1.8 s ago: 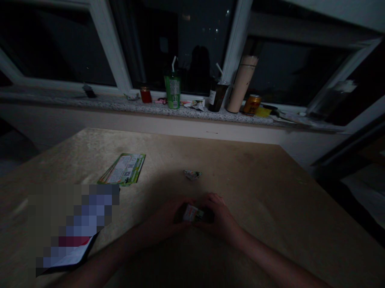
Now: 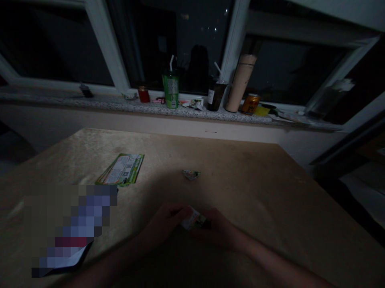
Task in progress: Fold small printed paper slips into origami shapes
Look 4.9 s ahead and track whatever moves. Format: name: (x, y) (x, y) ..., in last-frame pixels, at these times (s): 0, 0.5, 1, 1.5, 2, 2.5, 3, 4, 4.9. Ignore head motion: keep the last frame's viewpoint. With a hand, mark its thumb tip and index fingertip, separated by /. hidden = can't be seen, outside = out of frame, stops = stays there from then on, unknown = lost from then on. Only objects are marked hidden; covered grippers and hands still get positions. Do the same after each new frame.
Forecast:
small folded printed paper slip: (193, 218) (197, 212) (199, 210) (196, 218) (197, 216) (200, 218) (197, 211) stops
left hand: (192, 209)/(194, 221) (192, 211)/(195, 218) (190, 209)/(194, 215) (194, 212)/(194, 220) (196, 224)/(192, 237) (198, 226)/(195, 239) (196, 218)/(195, 229) (187, 212)/(189, 207) (188, 220)/(193, 219)
right hand: (190, 236)/(198, 236) (192, 230)/(200, 232) (192, 224)/(200, 230) (199, 206)/(201, 218) (201, 204)/(201, 217) (202, 203)/(204, 218) (199, 207)/(197, 221) (200, 210)/(203, 216) (199, 224)/(196, 217)

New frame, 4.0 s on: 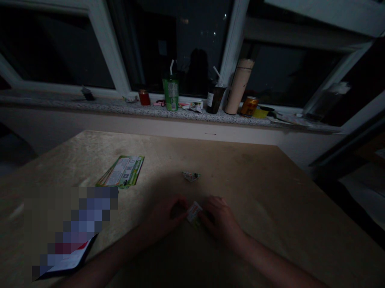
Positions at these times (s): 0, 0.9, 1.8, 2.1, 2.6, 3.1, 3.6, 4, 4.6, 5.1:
left hand: (187, 214)/(189, 209) (188, 222)/(193, 221) (189, 212)/(190, 210) (190, 207)/(189, 209) (195, 227)/(200, 210) (203, 258)/(201, 218) (203, 260)/(201, 219) (202, 262)/(199, 216) (204, 261)/(198, 213) (203, 257)/(200, 212)
right hand: (199, 212)/(203, 217) (199, 226)/(196, 219) (199, 210)/(200, 214) (202, 208)/(200, 211) (202, 208)/(200, 208) (201, 206)/(200, 207) (202, 208)/(202, 208) (201, 205)/(202, 208) stops

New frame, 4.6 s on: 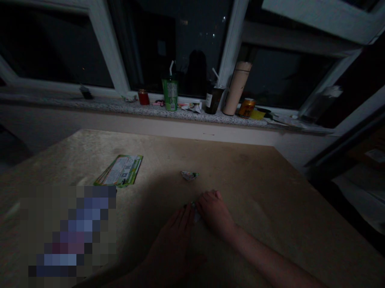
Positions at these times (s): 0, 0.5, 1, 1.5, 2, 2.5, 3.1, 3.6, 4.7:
right hand: (198, 203)/(199, 207) (197, 203)/(199, 207) (200, 209)/(205, 210) (204, 208)/(203, 209) (204, 209)/(204, 209) (204, 209)/(204, 211) (204, 210)/(204, 211) (205, 211)/(204, 212) (205, 208)/(202, 210)

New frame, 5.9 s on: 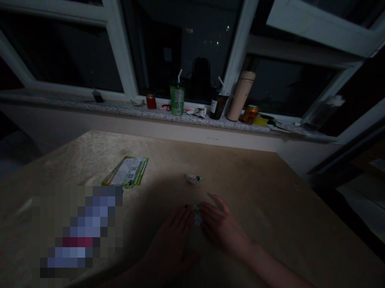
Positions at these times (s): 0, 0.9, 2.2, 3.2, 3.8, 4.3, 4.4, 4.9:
small folded printed paper slip: (197, 215) (196, 216) (199, 214) (207, 213) (201, 217) (199, 217) (198, 217) (197, 212)
left hand: (197, 253)/(196, 215) (199, 256)/(197, 217) (193, 225)/(198, 208) (188, 219)/(193, 220) (191, 224)/(197, 220) (188, 221)/(196, 221) stops
right hand: (203, 224)/(195, 217) (199, 226)/(193, 213) (202, 227)/(198, 212) (211, 207)/(211, 204) (206, 214)/(208, 219) (208, 224)/(205, 223) (208, 223)/(206, 226) (202, 218)/(203, 222)

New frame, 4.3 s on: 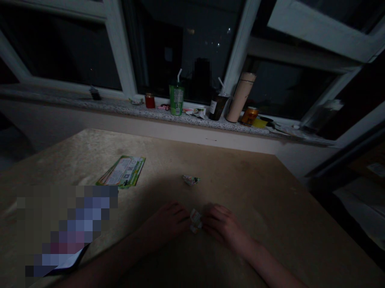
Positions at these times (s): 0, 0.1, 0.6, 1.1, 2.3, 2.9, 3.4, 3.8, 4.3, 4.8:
small folded printed paper slip: (196, 220) (195, 219) (194, 215) (193, 213) (192, 213) (193, 213) (194, 213) stops
left hand: (184, 224)/(192, 224) (185, 222)/(191, 223) (186, 223)/(190, 222) (187, 215)/(187, 215) (186, 216)/(188, 210) (199, 269)/(196, 223) (198, 265)/(196, 220) (201, 263)/(198, 219) stops
right hand: (205, 227)/(201, 226) (204, 226)/(203, 229) (199, 221)/(200, 225) (199, 213)/(198, 218) (198, 212)/(199, 214) (199, 211)/(198, 214) (198, 211)/(198, 214) (198, 210)/(198, 214) (197, 210)/(198, 214) (204, 218)/(212, 220)

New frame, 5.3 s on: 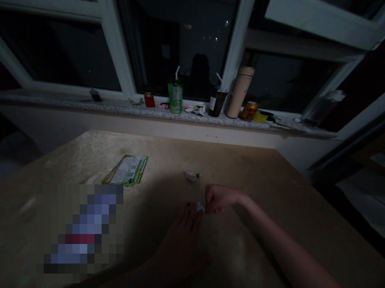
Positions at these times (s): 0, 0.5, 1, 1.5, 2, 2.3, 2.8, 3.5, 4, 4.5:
left hand: (207, 259)/(204, 212) (208, 257)/(203, 213) (197, 248)/(187, 211) (197, 256)/(188, 214) (201, 267)/(198, 212) (200, 255)/(202, 212) (201, 259)/(202, 214) (199, 228)/(204, 211) (192, 210)/(199, 208) (193, 210)/(199, 208)

